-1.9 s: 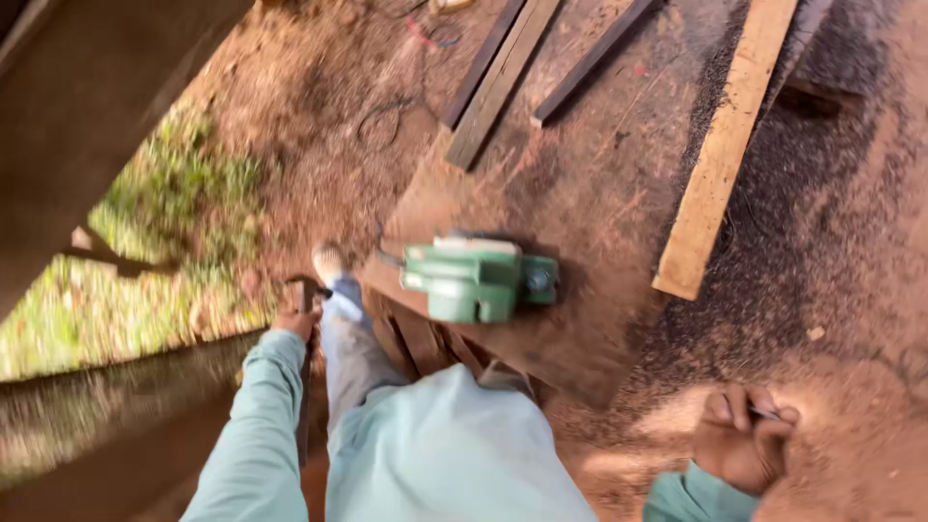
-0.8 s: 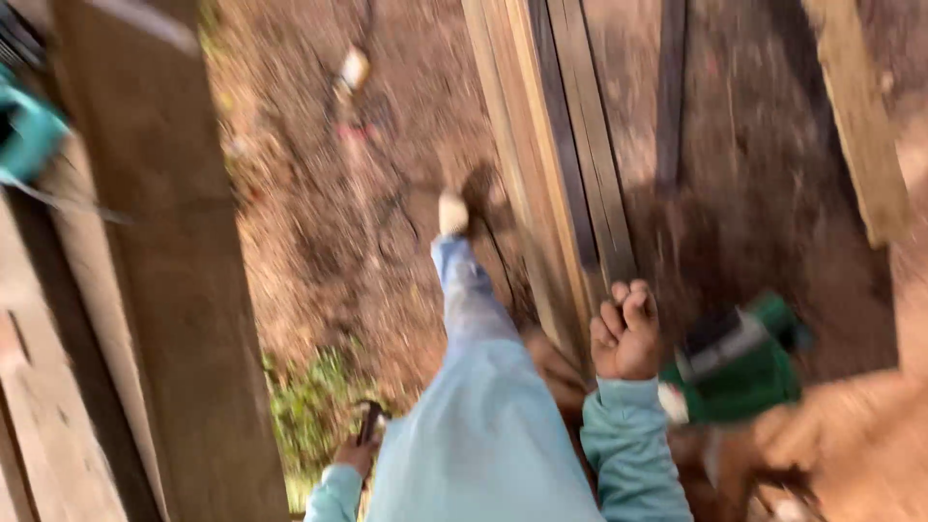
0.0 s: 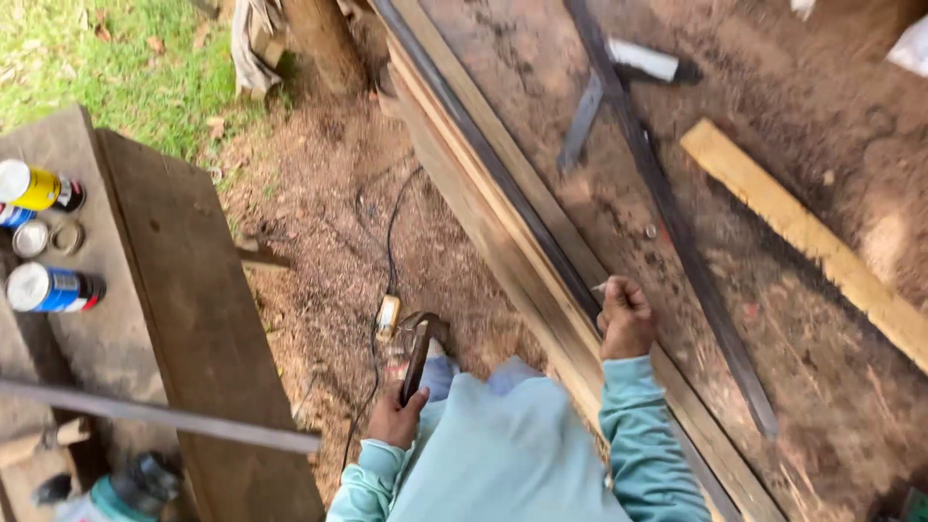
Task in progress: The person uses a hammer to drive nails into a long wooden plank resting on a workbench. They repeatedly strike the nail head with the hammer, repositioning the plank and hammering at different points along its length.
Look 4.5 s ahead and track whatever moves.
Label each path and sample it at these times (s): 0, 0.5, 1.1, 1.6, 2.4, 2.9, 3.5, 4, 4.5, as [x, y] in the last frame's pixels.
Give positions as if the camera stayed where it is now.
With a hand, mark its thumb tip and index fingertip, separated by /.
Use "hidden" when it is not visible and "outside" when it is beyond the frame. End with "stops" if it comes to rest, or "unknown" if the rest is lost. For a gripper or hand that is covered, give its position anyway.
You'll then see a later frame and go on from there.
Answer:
claw hammer: [415, 362] [364, 268] [381, 134] [426, 37] [408, 7] [449, 35] [442, 10] [452, 20] outside
small metal nail: [600, 287] [499, 127] [481, 70] [474, 64] [465, 55] hidden hidden hidden hidden
left hand: [425, 386]/[417, 391] [370, 293]/[368, 300] [387, 155]/[384, 164] [417, 64]/[412, 29] [393, 44]/outside [417, 70]/[435, 30] [420, 48]/[429, 1] [425, 58]/[439, 18] [421, 31]/outside
right hand: [612, 285]/[609, 285] [492, 129]/[493, 125] [476, 65]/[480, 65] [475, 60]/[479, 60] [466, 57]/[470, 51] [475, 62]/[473, 57] [457, 73]/[493, 57] [462, 113]/[494, 73] [464, 116]/[494, 79]

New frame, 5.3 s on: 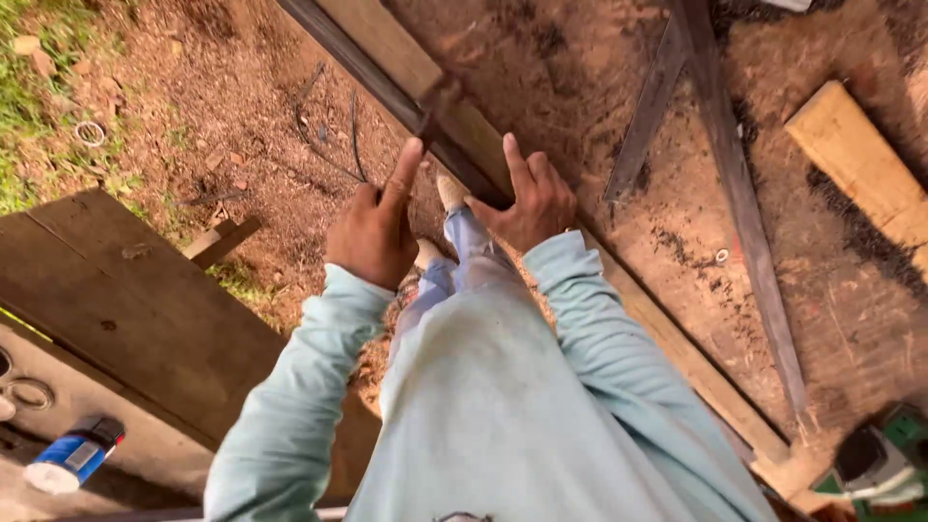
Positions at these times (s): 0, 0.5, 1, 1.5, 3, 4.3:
claw hammer: [425, 133] [431, 102] [427, 131] [405, 148] [734, 439] [664, 431]
left hand: [395, 209]/[411, 146] [403, 198]/[408, 134] [392, 210]/[405, 161] [394, 211]/[379, 156] [714, 471]/[709, 451] [646, 448]/[634, 437]
right hand: [467, 206]/[507, 142] [467, 201]/[502, 134] [470, 199]/[507, 135] [474, 211]/[510, 144] [701, 456]/[695, 448] [807, 498]/[800, 501]

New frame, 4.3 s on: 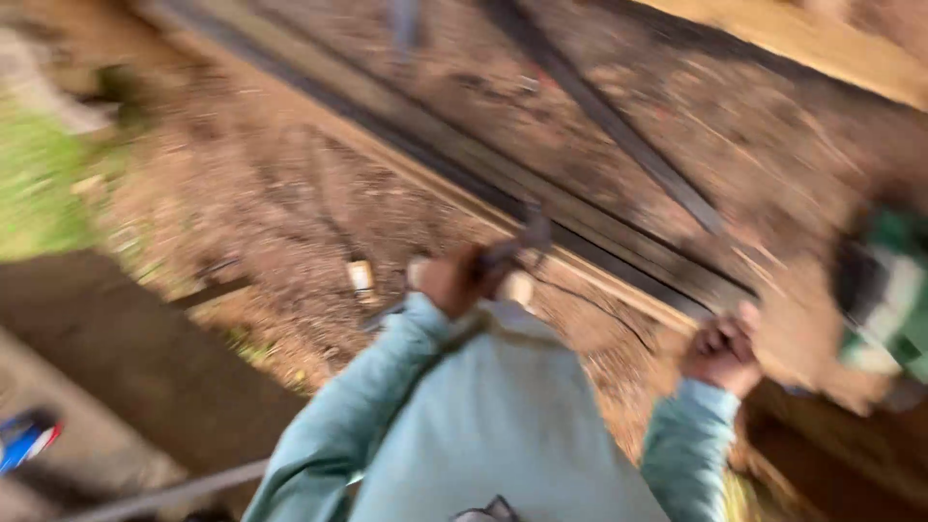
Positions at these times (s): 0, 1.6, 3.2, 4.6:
claw hammer: [508, 249] [520, 291] [355, 471] outside
long grey-brown wooden plank: [464, 148] [463, 163] hidden [441, 87]
left hand: [494, 272]/[481, 268] [517, 312]/[504, 304] [371, 477]/[370, 480] outside
right hand: [749, 317]/[744, 324] [683, 319]/[723, 295] unknown

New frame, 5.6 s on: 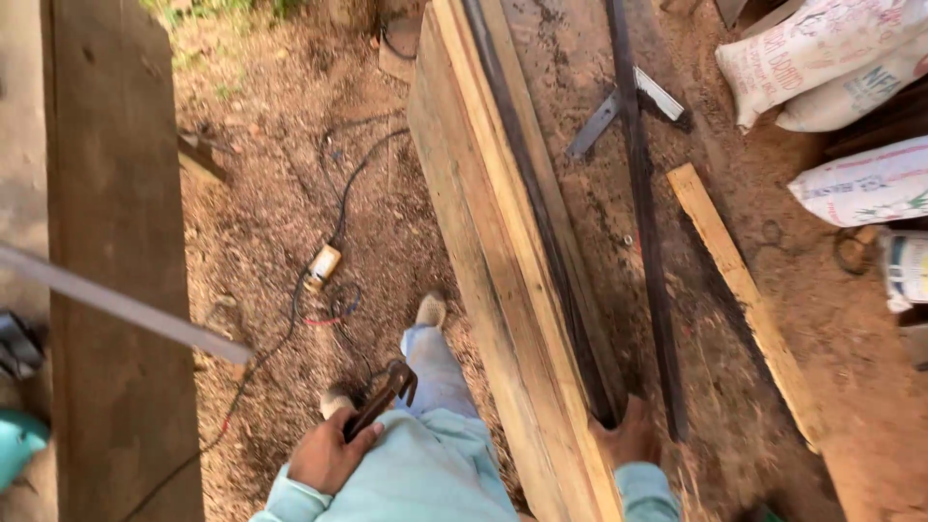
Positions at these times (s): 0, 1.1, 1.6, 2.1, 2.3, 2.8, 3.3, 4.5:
claw hammer: [373, 406] [454, 194] [378, 86] outside outside outside outside outside
long grey-brown wooden plank: [548, 181] [559, 153] [538, 108] [551, 92] [550, 90] outside stops
left hand: [379, 425]/[358, 423] [459, 205]/[440, 221] [380, 90]/[367, 102] outside [507, 5]/outside [553, 11]/outside [551, 12]/outside outside
right hand: [592, 421]/[631, 395] [541, 232]/[591, 214] [496, 108]/[542, 87] [501, 100]/[545, 86] [500, 103]/[541, 86] [543, 24]/outside [547, 21]/outside outside

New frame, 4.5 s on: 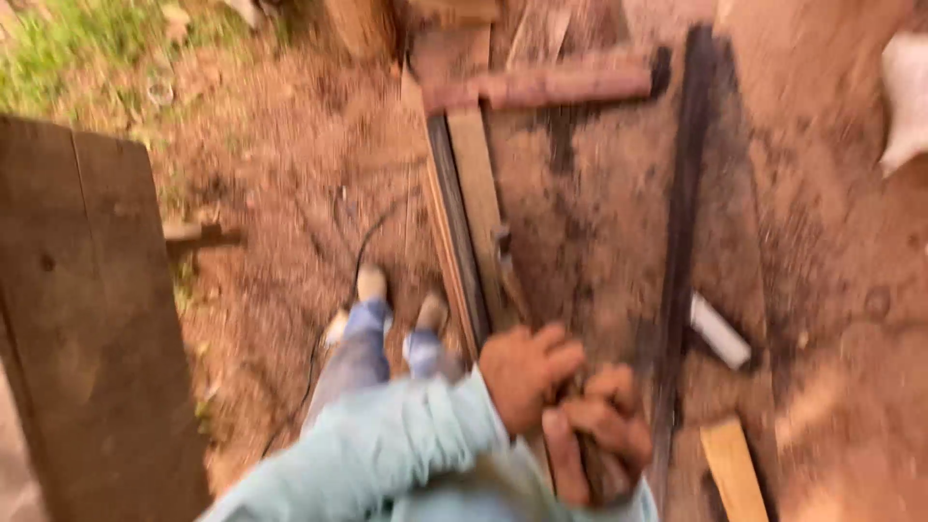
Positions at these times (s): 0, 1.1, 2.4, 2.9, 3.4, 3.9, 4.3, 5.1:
claw hammer: [525, 319] [595, 292] [420, 258] [451, 269] [456, 272] [459, 266] [459, 261] [467, 258]
long grey-brown wooden plank: [486, 232] [486, 232] [525, 358] [525, 360] [518, 361] [521, 373] [517, 371] [513, 348]
left hand: [564, 385]/[566, 364] [604, 293]/[593, 279] [427, 298]/[420, 270] [468, 294]/[458, 291] [472, 296]/[458, 285] [476, 294]/[458, 290] [474, 292]/[457, 286] [469, 290]/[456, 274]
right hand: [548, 405]/[558, 407] [575, 285]/[592, 281] [510, 378]/[546, 367] [509, 381]/[541, 369] [507, 383]/[537, 368] [482, 388]/[540, 366] [484, 387]/[539, 364] [476, 354]/[537, 332]

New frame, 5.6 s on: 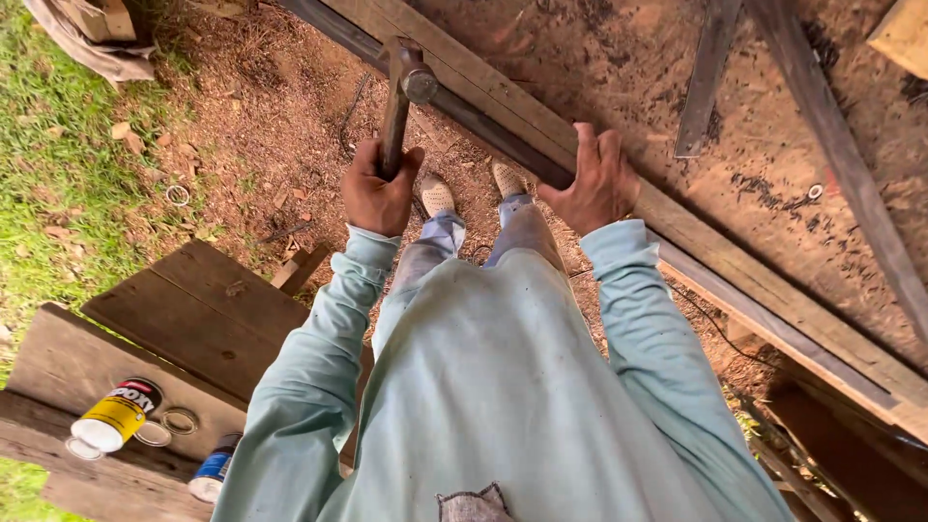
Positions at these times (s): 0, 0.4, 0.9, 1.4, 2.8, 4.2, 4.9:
claw hammer: [396, 123] [407, 146] [451, 130] [442, 132] [478, 108] [397, 51] [512, 160]
long grey-brown wooden plank: [594, 167] [606, 178] [611, 181] [610, 176] [607, 165] [597, 170] [689, 225]
left hand: [420, 152]/[396, 160] [422, 183]/[406, 184] [442, 195]/[426, 136] [427, 201]/[424, 142] [449, 177]/[462, 115] [432, 104]/[408, 89] [506, 193]/[495, 177]
right hand: [540, 185]/[580, 124] [538, 187]/[578, 126] [540, 189]/[578, 124] [537, 184]/[581, 125] [537, 191]/[574, 125] [522, 178]/[551, 158] [746, 333]/[825, 340]

